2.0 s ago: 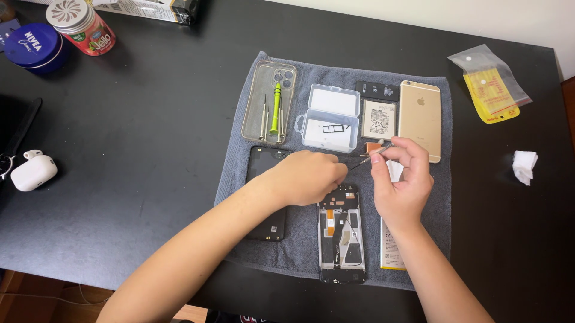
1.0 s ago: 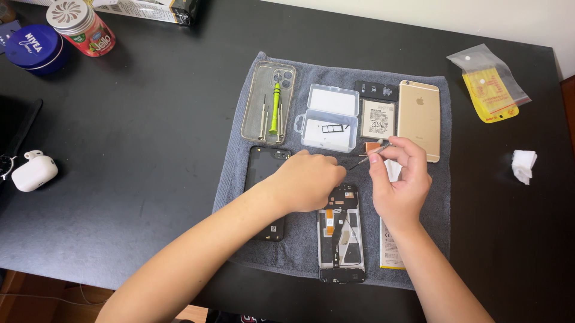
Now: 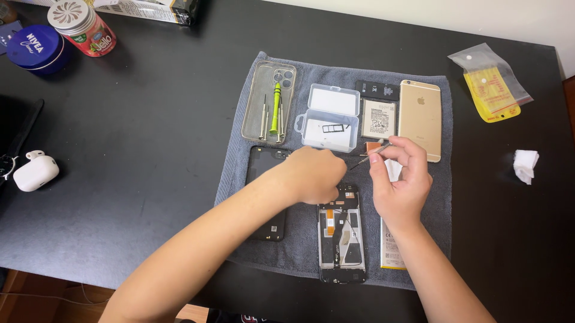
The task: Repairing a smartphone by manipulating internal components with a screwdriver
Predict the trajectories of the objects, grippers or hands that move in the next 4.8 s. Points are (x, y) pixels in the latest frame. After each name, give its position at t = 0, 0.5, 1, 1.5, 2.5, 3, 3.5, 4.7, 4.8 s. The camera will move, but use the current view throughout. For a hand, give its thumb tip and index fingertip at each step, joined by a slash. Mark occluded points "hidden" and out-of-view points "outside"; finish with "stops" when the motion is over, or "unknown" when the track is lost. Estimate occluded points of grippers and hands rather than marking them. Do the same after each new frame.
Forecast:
left hand: (332, 182)/(327, 185) (333, 181)/(329, 183) (334, 185)/(330, 186) (325, 188)/(328, 182) (342, 174)/(341, 172) (343, 173)/(343, 172) (324, 131)/(331, 127) (324, 197)/(312, 179) (326, 203)/(318, 178)

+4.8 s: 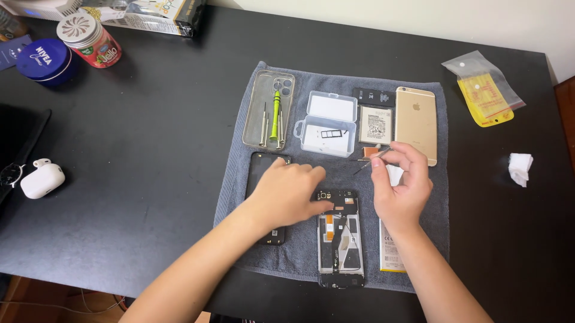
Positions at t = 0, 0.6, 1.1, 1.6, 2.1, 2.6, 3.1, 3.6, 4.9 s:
small silver precision screwdriver: (372, 161) (372, 161) (372, 158) (370, 159) (366, 160) (365, 162) (371, 159) (363, 161) (346, 183)
left hand: (326, 206)/(317, 183) (329, 212)/(324, 185) (319, 197)/(316, 171) (325, 201)/(321, 176) (328, 199)/(327, 178) (328, 196)/(329, 177) (327, 194)/(315, 178) (324, 197)/(321, 173) (324, 196)/(312, 180)
right hand: (377, 158)/(392, 144) (377, 158)/(391, 144) (374, 158)/(390, 143) (368, 161)/(384, 145) (367, 164)/(380, 150) (365, 166)/(379, 151) (371, 161)/(386, 149) (361, 167)/(373, 153) (347, 184)/(350, 177)

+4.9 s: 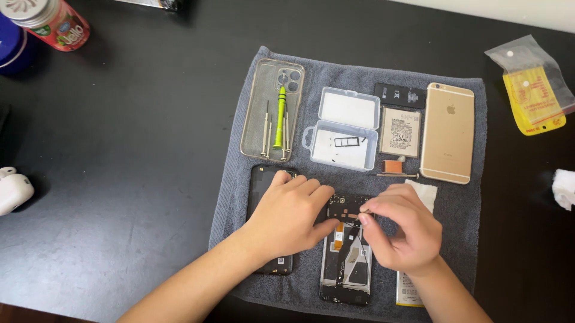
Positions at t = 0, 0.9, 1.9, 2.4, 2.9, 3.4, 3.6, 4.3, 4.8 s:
small silver precision screwdriver: (364, 214) (365, 210) (365, 211) (363, 212) (364, 211) (379, 190) (374, 190) (358, 192) (357, 193)
left hand: (335, 221)/(322, 201) (331, 222)/(329, 194) (332, 221)/(330, 192) (331, 220)/(330, 192) (331, 220)/(329, 192) (330, 223)/(329, 192) (333, 225)/(329, 198) (334, 229)/(330, 204) (334, 230)/(330, 204)
right hand: (364, 214)/(370, 208) (368, 206)/(372, 198) (366, 206)/(370, 200) (365, 208)/(368, 204) (365, 204)/(370, 196) (373, 194)/(393, 183) (369, 191)/(388, 186) (359, 190)/(372, 187) (358, 190)/(369, 188)

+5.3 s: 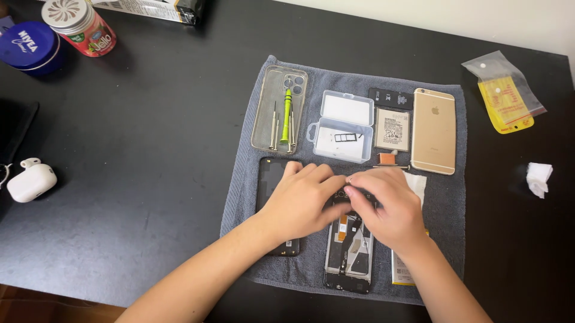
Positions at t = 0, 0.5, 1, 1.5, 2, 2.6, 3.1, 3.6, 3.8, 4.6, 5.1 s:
small silver precision screwdriver: (345, 186) (346, 191) (346, 192) (349, 193) (353, 200) (353, 200) (353, 199) (353, 199) (353, 200) (354, 200) (352, 191)
white phone battery with yellow edges: (402, 265) (402, 265) (438, 278) (367, 113) (328, 101) (326, 98) (347, 105) (342, 109) stops
left hand: (345, 207)/(343, 184) (344, 192)/(339, 191) (344, 193)/(334, 194) (345, 194)/(336, 196) (344, 197)/(344, 195) (343, 197)/(344, 194) (342, 197)/(344, 192) (343, 197)/(344, 193) (342, 197)/(344, 193) (343, 197)/(345, 193) (343, 194)/(346, 188)
right hand: (350, 185)/(350, 182) (399, 286)/(393, 217) (437, 257)/(427, 252) (396, 104)/(388, 99) (362, 103)/(362, 92) (345, 120)/(342, 103) (379, 105)/(382, 112) (367, 130)/(369, 136) (353, 154)/(351, 137) (355, 154)/(356, 156) (349, 196)/(353, 185)

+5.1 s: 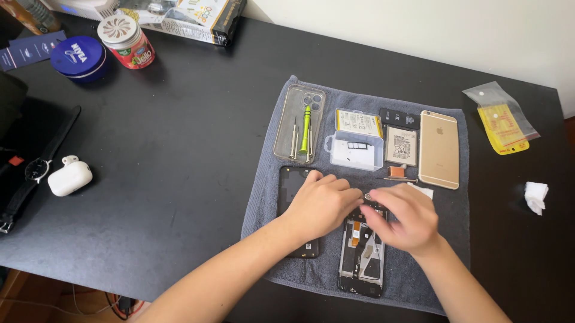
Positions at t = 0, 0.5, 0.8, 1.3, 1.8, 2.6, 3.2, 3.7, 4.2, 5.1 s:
small silver precision screwdriver: (367, 198) (369, 190) (371, 189) (364, 187) stops
left hand: (358, 201)/(360, 196) (344, 203)/(338, 188) (320, 211)/(323, 196) (345, 210)/(334, 203) (349, 219)/(333, 211) (347, 226)/(336, 208) stops
right hand: (365, 203)/(369, 192) (370, 186)/(378, 187) (368, 182)/(376, 182) (367, 183)/(372, 181) (365, 183)/(368, 176) (366, 185)/(372, 177) stops

